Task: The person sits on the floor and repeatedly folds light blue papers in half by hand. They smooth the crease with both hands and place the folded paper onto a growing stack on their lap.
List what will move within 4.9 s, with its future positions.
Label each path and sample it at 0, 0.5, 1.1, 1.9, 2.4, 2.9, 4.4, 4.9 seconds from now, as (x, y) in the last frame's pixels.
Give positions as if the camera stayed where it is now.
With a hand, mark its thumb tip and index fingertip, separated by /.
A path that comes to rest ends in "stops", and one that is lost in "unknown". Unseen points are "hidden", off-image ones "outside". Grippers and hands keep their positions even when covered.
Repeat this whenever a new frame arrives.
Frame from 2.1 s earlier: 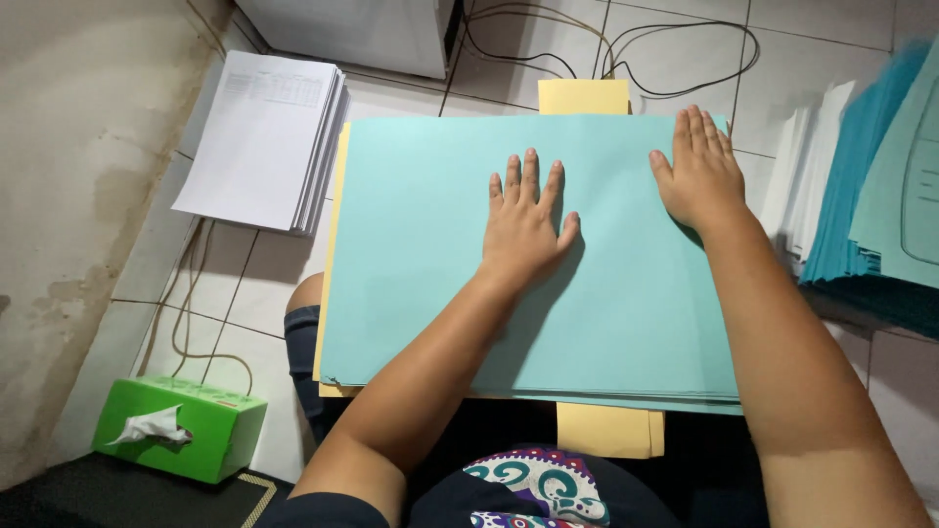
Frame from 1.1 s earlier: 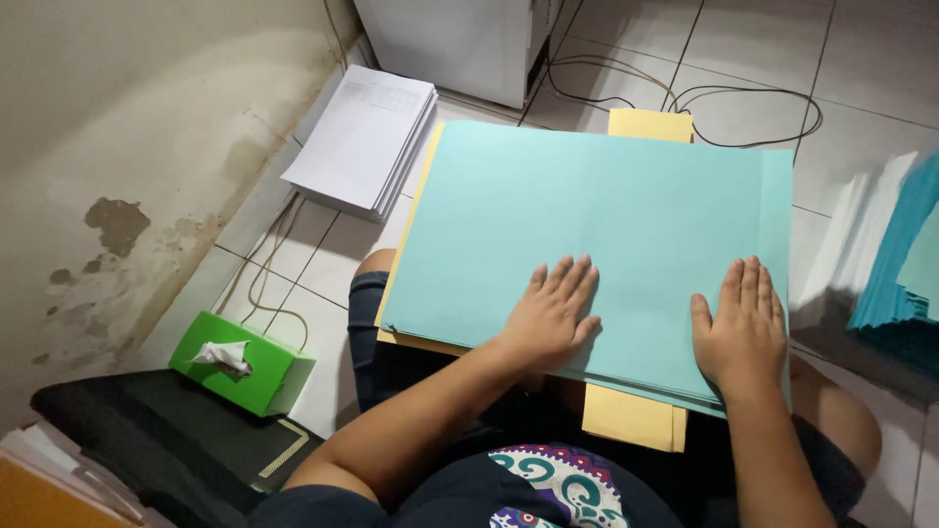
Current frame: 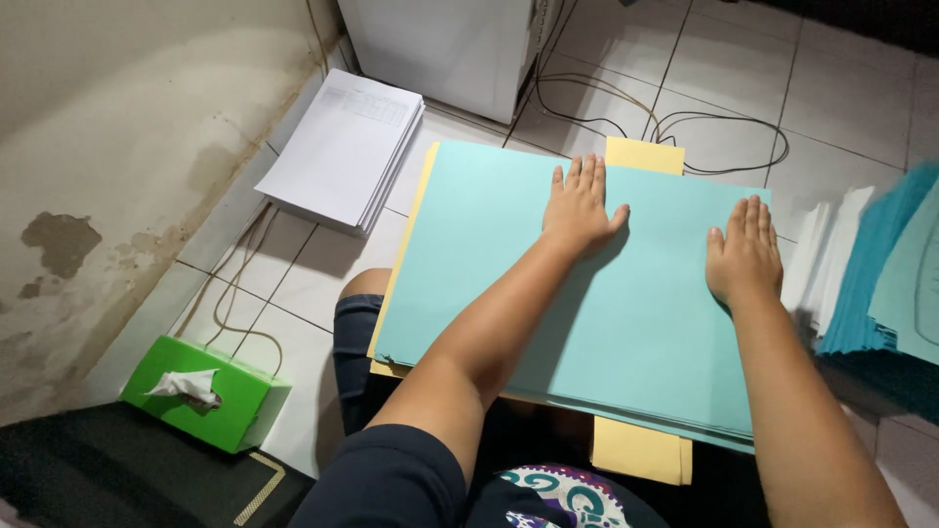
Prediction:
light blue printed paper folder: (913, 279) (913, 279) (913, 279) outside (882, 405) (668, 301) (651, 301) (636, 269)
left hand: (626, 206)/(599, 160) (613, 265)/(602, 222) (631, 326)/(615, 261) (889, 348)/(915, 337) (740, 396)/(777, 398) (556, 286)/(567, 252) (574, 322)/(580, 265) (560, 292)/(579, 266)
right hand: (717, 229)/(746, 201) (703, 322)/(739, 292) (703, 347)/(740, 319) (879, 414)/(865, 397) (916, 473)/(898, 436) (725, 348)/(760, 316) (744, 336)/(743, 309) (594, 326)/(610, 290)

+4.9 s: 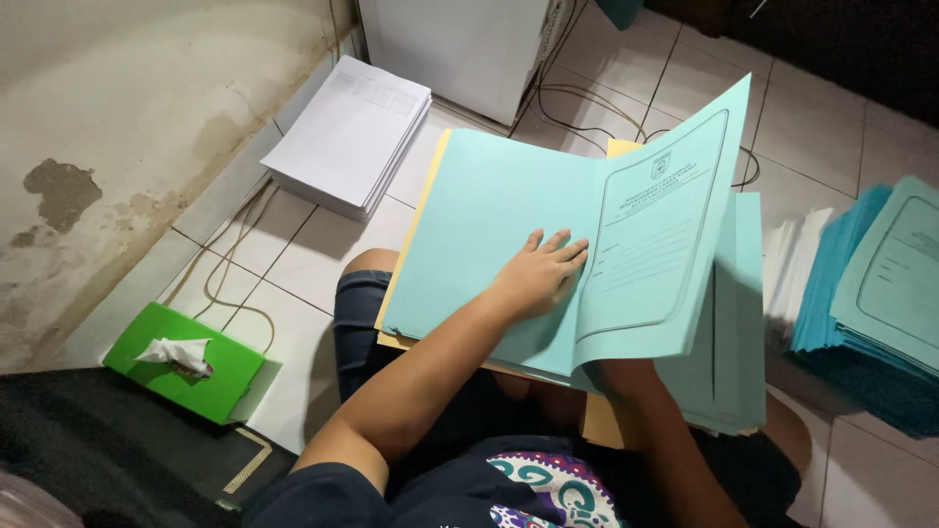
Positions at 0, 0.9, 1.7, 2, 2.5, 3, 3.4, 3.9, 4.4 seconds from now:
light blue printed paper folder: (646, 257) (590, 273) (581, 272) (583, 270) (581, 266) (589, 269) stops
left hand: (568, 280)/(586, 257) (613, 235)/(613, 206) (625, 248)/(619, 207) (628, 241)/(612, 197) (634, 243)/(612, 194) (615, 200)/(603, 163) (617, 339)/(613, 296) (627, 197)/(613, 160) (632, 285)/(645, 251)
right hand: (604, 308)/(617, 278) (582, 316)/(590, 292) (695, 287)/(724, 264) (699, 320)/(727, 289) (705, 217)/(726, 194) (689, 352)/(716, 319) (678, 311)/(714, 285) (677, 331)/(714, 304) (681, 303)/(714, 274)

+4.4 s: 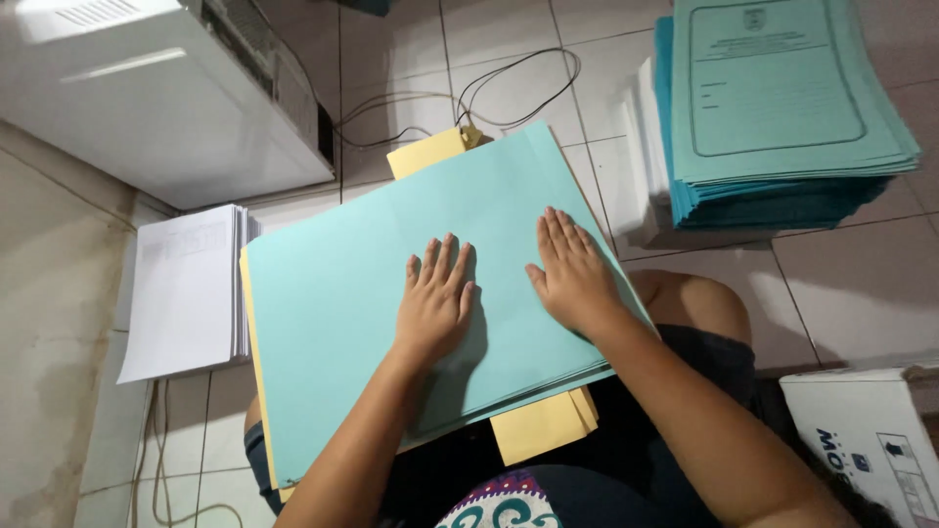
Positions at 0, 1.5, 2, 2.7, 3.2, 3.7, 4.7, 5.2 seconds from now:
light blue printed paper folder: (775, 81) (767, 89) (772, 87) (639, 55) (540, 237) (499, 265) (491, 269) (484, 266)
left hand: (472, 284)/(467, 243) (681, 150)/(658, 148) (702, 145)/(667, 148) (570, 148)/(564, 115) (475, 360)/(465, 339) (436, 336)/(418, 293) (447, 345)/(425, 294) (430, 330)/(425, 295)
right hand: (529, 268)/(541, 220) (717, 185)/(733, 152) (702, 178)/(710, 154) (719, 224)/(738, 164) (622, 300)/(627, 273) (580, 308)/(580, 274) (584, 302)/(594, 255) (553, 268)/(531, 263)

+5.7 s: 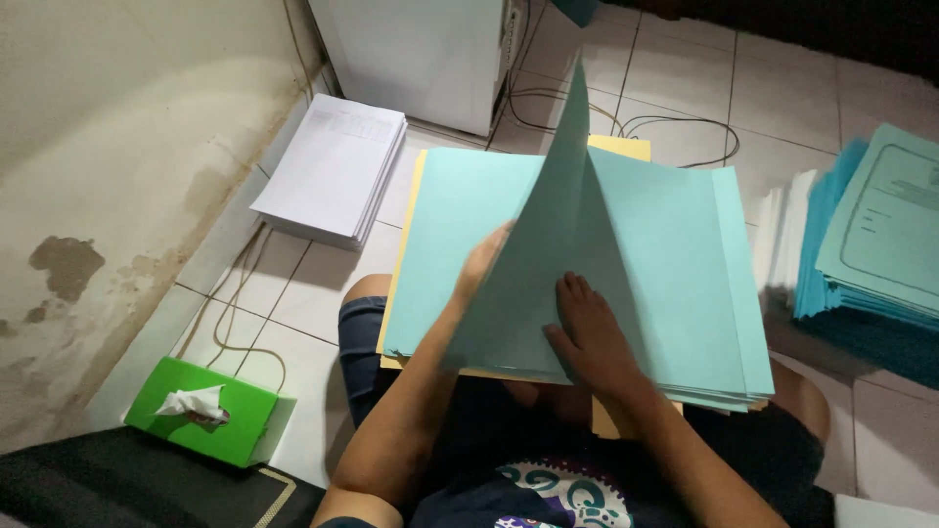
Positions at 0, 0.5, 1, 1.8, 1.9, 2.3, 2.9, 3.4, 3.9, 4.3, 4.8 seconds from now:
light blue printed paper folder: (587, 271) (574, 273) (570, 267) stops
left hand: (502, 239)/(517, 220) (554, 251)/(555, 218) (546, 250)/(546, 215) (570, 257)/(543, 214) (570, 257)/(543, 216) (582, 263)/(561, 216) (577, 257)/(558, 215) (573, 253)/(554, 210) (577, 274)/(574, 236) (585, 246)/(573, 210) (602, 213)/(584, 182)
right hand: (544, 326)/(557, 282) (544, 323)/(559, 283) (550, 205)/(559, 174) (664, 314)/(691, 284) (681, 318)/(715, 292) (684, 252)/(711, 228) (697, 319)/(717, 284) (684, 190)/(699, 164) (680, 279)/(702, 247) stops

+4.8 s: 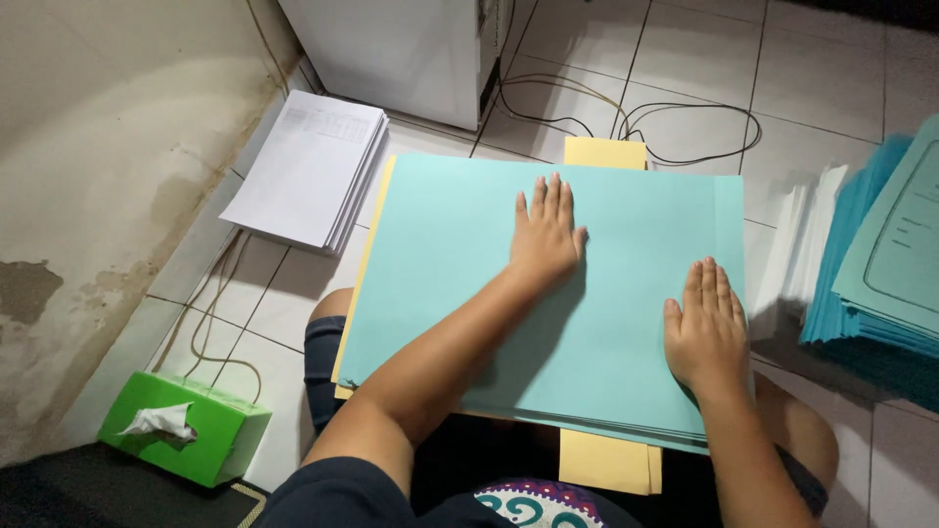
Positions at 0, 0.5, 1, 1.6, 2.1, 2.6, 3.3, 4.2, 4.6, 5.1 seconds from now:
light blue printed paper folder: (898, 235) (898, 235) (898, 235) (898, 235) outside outside (640, 324) (618, 316) (627, 318) (588, 297)
left hand: (586, 230)/(569, 193) (594, 310)/(595, 268) (608, 319)/(595, 267) (832, 280)/(854, 274) (877, 258)/(845, 259) (831, 293)/(822, 283) (539, 323)/(542, 281) (546, 354)/(549, 290) (544, 344)/(551, 292) (527, 314)/(542, 275)
right hand: (669, 302)/(696, 270) (604, 378)/(628, 326) (659, 367)/(712, 331) outside (913, 330)/outside outside (718, 372)/(743, 333) (707, 372)/(735, 338) (773, 363)/(709, 321) (528, 343)/(540, 297)

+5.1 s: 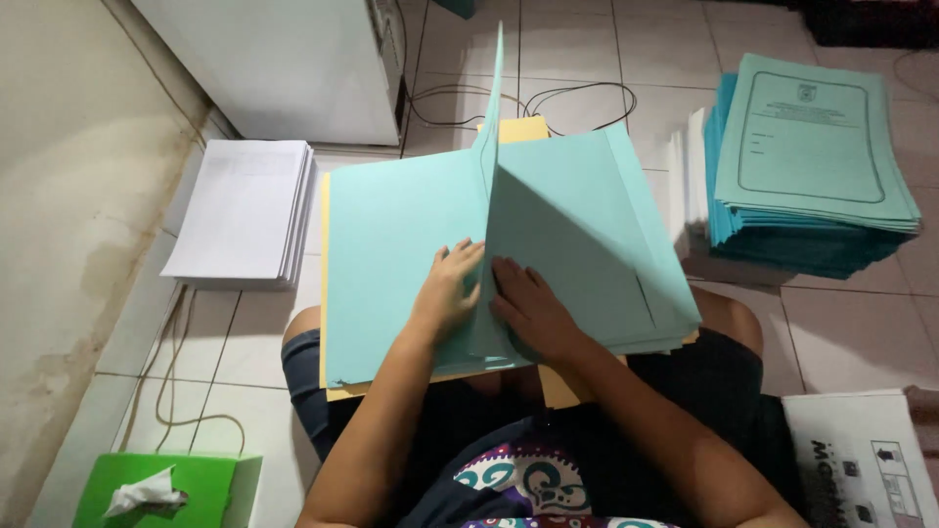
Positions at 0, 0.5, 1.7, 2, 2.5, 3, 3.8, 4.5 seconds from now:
light blue printed paper folder: (528, 242) (509, 256) (485, 257) (483, 257) (491, 256) stops
left hand: (484, 280)/(487, 243) (382, 240)/(371, 209) (504, 220)/(490, 190) (513, 220)/(491, 187) (520, 222)/(493, 187) (519, 219)/(490, 183) (526, 298)/(514, 261) (526, 230)/(510, 196)
right hand: (490, 298)/(490, 260) (488, 317)/(494, 273) (605, 248)/(626, 218) (599, 217)/(615, 187) (619, 258)/(626, 222) (581, 156)/(588, 128) (617, 273)/(632, 236) (618, 274)/(634, 238)

